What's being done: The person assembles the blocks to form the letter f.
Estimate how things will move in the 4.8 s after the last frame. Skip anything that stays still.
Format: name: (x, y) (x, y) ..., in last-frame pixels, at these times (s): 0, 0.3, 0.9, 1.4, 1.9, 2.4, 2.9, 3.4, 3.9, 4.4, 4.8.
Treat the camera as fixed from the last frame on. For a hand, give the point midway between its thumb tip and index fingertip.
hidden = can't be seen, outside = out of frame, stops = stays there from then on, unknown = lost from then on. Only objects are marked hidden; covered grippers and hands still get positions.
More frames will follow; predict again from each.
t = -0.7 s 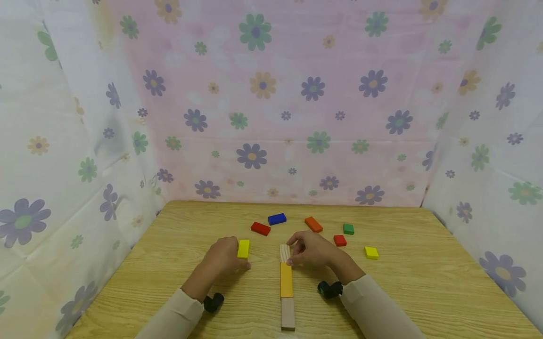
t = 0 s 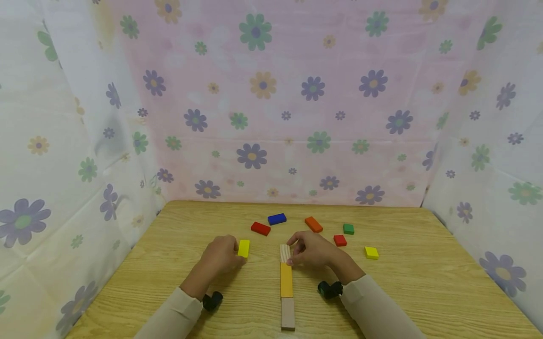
long yellow block: (243, 249) (244, 248) (248, 248) (247, 249) (247, 249) (253, 246) (260, 244) (266, 247) (270, 249) stops
left hand: (246, 259) (246, 260) (248, 259) (247, 257) (247, 257) (254, 251) (260, 248) (267, 250) (271, 252) stops

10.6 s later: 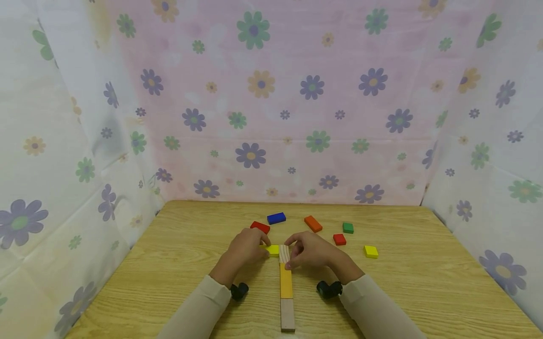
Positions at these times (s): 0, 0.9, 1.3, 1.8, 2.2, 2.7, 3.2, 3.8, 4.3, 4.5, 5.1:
long dark orange block: (313, 223) (313, 223) (313, 223) (313, 223) (310, 222) (312, 222) (312, 221) (311, 220) (308, 226) (306, 233) (302, 245)
right hand: (290, 257) (290, 255) (293, 239) (306, 220) (312, 221) (317, 227) (318, 224) (317, 222) (314, 228) (310, 235) (307, 247)

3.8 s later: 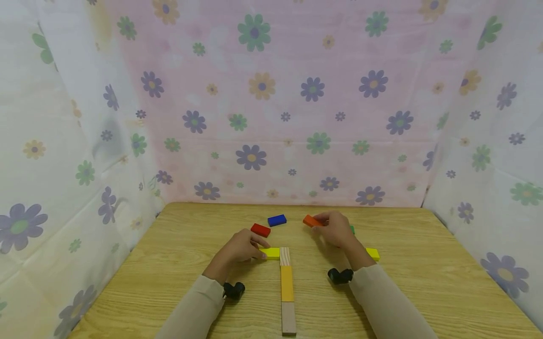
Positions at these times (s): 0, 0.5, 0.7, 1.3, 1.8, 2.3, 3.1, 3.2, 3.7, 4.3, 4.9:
long dark orange block: (312, 222) (309, 228) (307, 235) (303, 247) (301, 251) stops
right hand: (318, 224) (315, 229) (311, 237) (308, 249) (306, 254) stops

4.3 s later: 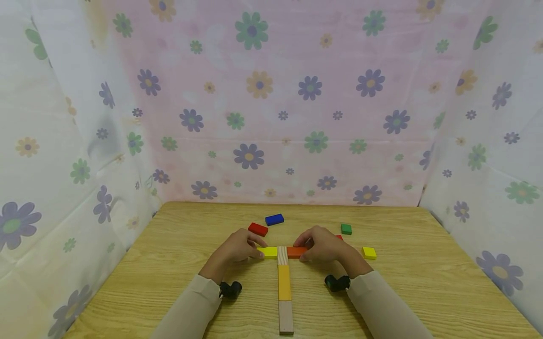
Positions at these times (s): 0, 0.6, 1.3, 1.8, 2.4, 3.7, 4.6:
left hand: (270, 253) (270, 253) (270, 253) (270, 253) (271, 252) (263, 236) (265, 234)

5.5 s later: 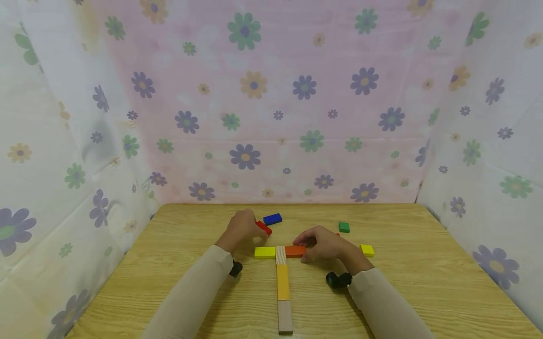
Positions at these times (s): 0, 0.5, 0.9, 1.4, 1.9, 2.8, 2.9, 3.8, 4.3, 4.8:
long red block: (263, 227) (269, 229) (277, 231) (280, 236) stops
left hand: (266, 237) (274, 236) (281, 234) (284, 238) stops

